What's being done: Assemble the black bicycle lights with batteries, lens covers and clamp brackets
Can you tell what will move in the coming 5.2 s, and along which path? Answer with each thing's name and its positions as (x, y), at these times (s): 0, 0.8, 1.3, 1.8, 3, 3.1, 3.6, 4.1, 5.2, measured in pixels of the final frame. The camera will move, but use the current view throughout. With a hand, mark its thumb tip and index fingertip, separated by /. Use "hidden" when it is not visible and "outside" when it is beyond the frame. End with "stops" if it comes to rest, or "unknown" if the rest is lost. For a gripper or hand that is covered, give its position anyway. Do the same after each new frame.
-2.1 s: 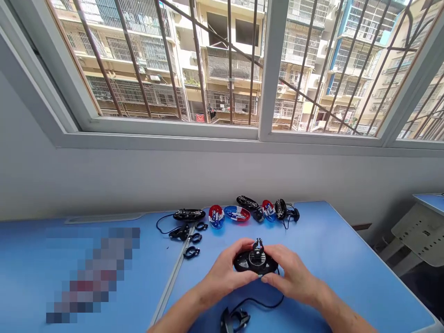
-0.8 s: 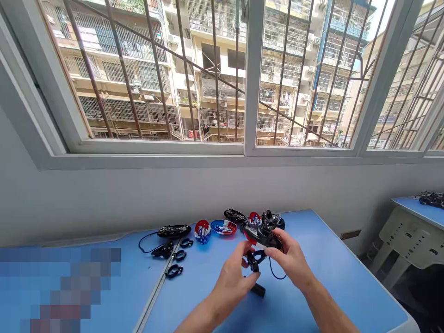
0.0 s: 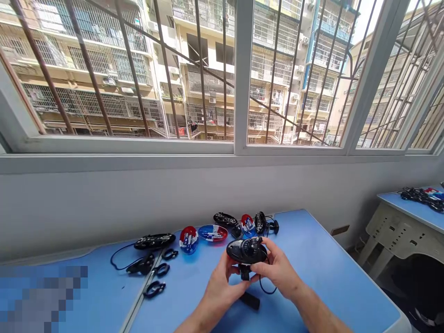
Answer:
black bicycle light with red-blue cover and wired switch: (246, 251) (289, 222) (293, 215) (290, 222) stops
left hand: (245, 280)/(244, 252) (246, 293)/(257, 277) (244, 291)/(254, 286) (246, 288)/(254, 288) (249, 289)/(255, 289) (249, 290)/(255, 289) (249, 289)/(254, 291) (252, 290)/(256, 289) (229, 300)/(241, 292)
right hand: (249, 268)/(251, 245) (290, 229)/(293, 216) (293, 220)/(296, 208) (291, 228)/(293, 219) (289, 234)/(294, 218) (289, 235)/(293, 218) (297, 232)/(294, 220) (295, 232)/(294, 214) (269, 222)/(269, 215)

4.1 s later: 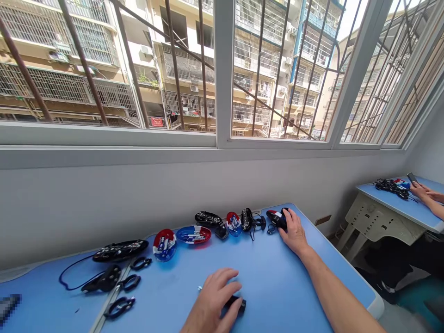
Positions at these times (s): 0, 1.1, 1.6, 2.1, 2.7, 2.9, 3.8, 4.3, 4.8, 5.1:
open black bicycle light with wired switch: (246, 219) (246, 219) (246, 219) (248, 221) (256, 221) (257, 225) (203, 308) (202, 324) outside outside
black-handled screwdriver: (234, 302) (234, 302) (234, 302) (234, 302) (234, 302) (234, 302) (234, 302) (234, 302) (234, 302) (229, 292)
left hand: (237, 294)/(242, 293) (211, 312)/(225, 301) unknown
right hand: (282, 227)/(282, 210) (256, 220)/(256, 212) (245, 223)/(249, 216) (250, 227)/(251, 221) (257, 224)/(259, 219) (260, 228)/(262, 223) (214, 315)/(211, 298) (214, 330)/(209, 310) (233, 318)/(232, 322) (239, 301)/(230, 295)

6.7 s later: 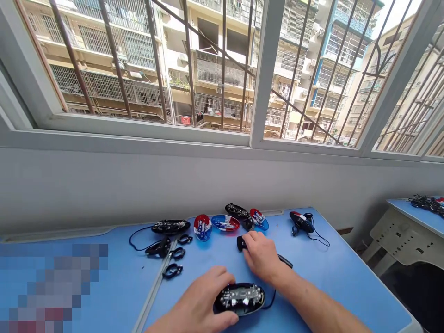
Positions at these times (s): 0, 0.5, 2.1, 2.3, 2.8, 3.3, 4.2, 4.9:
open black bicycle light with wired switch: (239, 299) (240, 303) (241, 303) (241, 304) (240, 303) (243, 306) (245, 306) (246, 310)
blue and silver battery: hidden hidden hidden hidden (247, 259) (245, 280) (244, 290) (244, 294)
left hand: (228, 319)/(232, 300) (227, 331)/(232, 309) outside/(234, 306) outside/(237, 300) (224, 325)/(232, 301) (223, 323)/(238, 302) (235, 329)/(246, 302) (236, 329)/(243, 306)
right hand: (246, 251)/(242, 245) (263, 214)/(262, 214) unknown

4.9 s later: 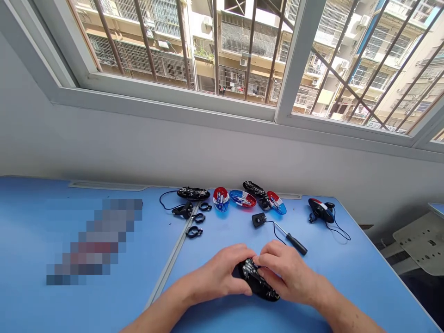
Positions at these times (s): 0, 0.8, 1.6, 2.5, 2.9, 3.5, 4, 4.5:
open black bicycle light with wired switch: (258, 279) (257, 277) (257, 276) (253, 256) (251, 266) (251, 271) (253, 283) (247, 268)
blue and silver battery: (257, 265) (259, 266) (254, 264) (251, 248) (245, 261) (245, 268) (248, 281) (242, 274)
left hand: (248, 294)/(255, 275) (248, 293)/(256, 274) (248, 292)/(257, 272) (243, 272)/(252, 250) (241, 300)/(259, 262) (244, 306)/(258, 248) (257, 323)/(271, 250) (253, 303)/(254, 250)
right hand: (263, 269)/(252, 268) (267, 265)/(253, 261) (273, 275)/(254, 273) (269, 273)/(262, 253) (271, 262)/(262, 244) (266, 253)/(258, 246) (266, 256)/(259, 258) (252, 284)/(251, 262)

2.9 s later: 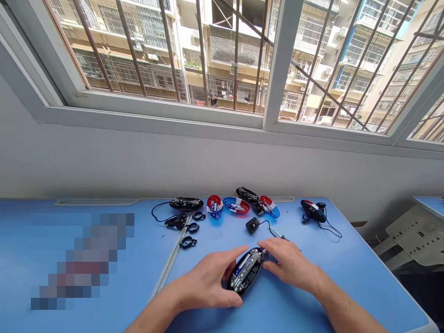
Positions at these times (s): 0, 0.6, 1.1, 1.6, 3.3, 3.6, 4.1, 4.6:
open black bicycle light with wired switch: (246, 271) (246, 277) (248, 288) (241, 274) (246, 275) (246, 276) (248, 274) (251, 280)
blue and silver battery: (240, 267) (240, 274) (243, 287) (236, 280) (244, 281) (243, 282) (245, 279) (248, 286)
blue and silver battery: hidden hidden hidden hidden hidden (272, 203) (265, 236) (255, 267)
left hand: (236, 306)/(253, 267) (240, 312)/(253, 253) (252, 327)/(264, 253) (249, 308)/(248, 255) (239, 300)/(244, 275) (237, 299)/(245, 273) (235, 292)/(248, 267) (239, 295)/(253, 273)
right hand: (266, 266)/(256, 248) (260, 257)/(252, 251) (260, 261)/(253, 262) (246, 289)/(245, 267) unknown

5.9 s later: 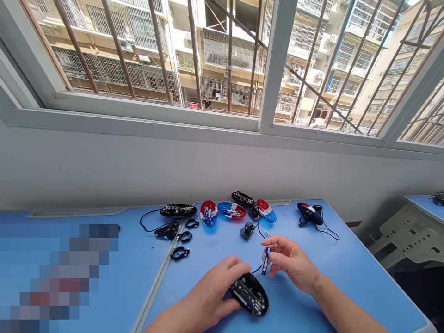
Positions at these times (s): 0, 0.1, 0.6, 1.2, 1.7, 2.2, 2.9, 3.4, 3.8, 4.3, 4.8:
open black bicycle light with wired switch: (249, 294) (249, 294) (250, 291) (251, 289) (249, 289) (247, 288) (247, 286) (247, 286) (246, 281) (246, 281) (245, 277)
blue and silver battery: (242, 300) (241, 299) (244, 297) (247, 296) (247, 295) (247, 295) (244, 294) (243, 293) (245, 289) (244, 286) (244, 283)
blue and silver battery: (266, 261) (265, 261) (262, 265) (257, 276) (253, 274) hidden hidden hidden hidden hidden hidden
left hand: (236, 300)/(251, 285) (236, 300)/(252, 284) (235, 299)/(254, 279) (235, 299)/(258, 276) (234, 299)/(256, 277) (235, 297)/(251, 279) (247, 304)/(248, 286) (248, 303)/(250, 287) (240, 296)/(246, 278) (235, 296)/(248, 281) (233, 295)/(250, 272)
right hand: (267, 255)/(262, 247) (266, 256)/(263, 248) (263, 262)/(261, 254) (261, 274)/(252, 273) (258, 276)/(249, 275) (259, 280)/(251, 285) (251, 295)/(248, 286) (250, 292)/(250, 290) (253, 296)/(243, 273) (254, 293)/(245, 274) (250, 294)/(248, 272)

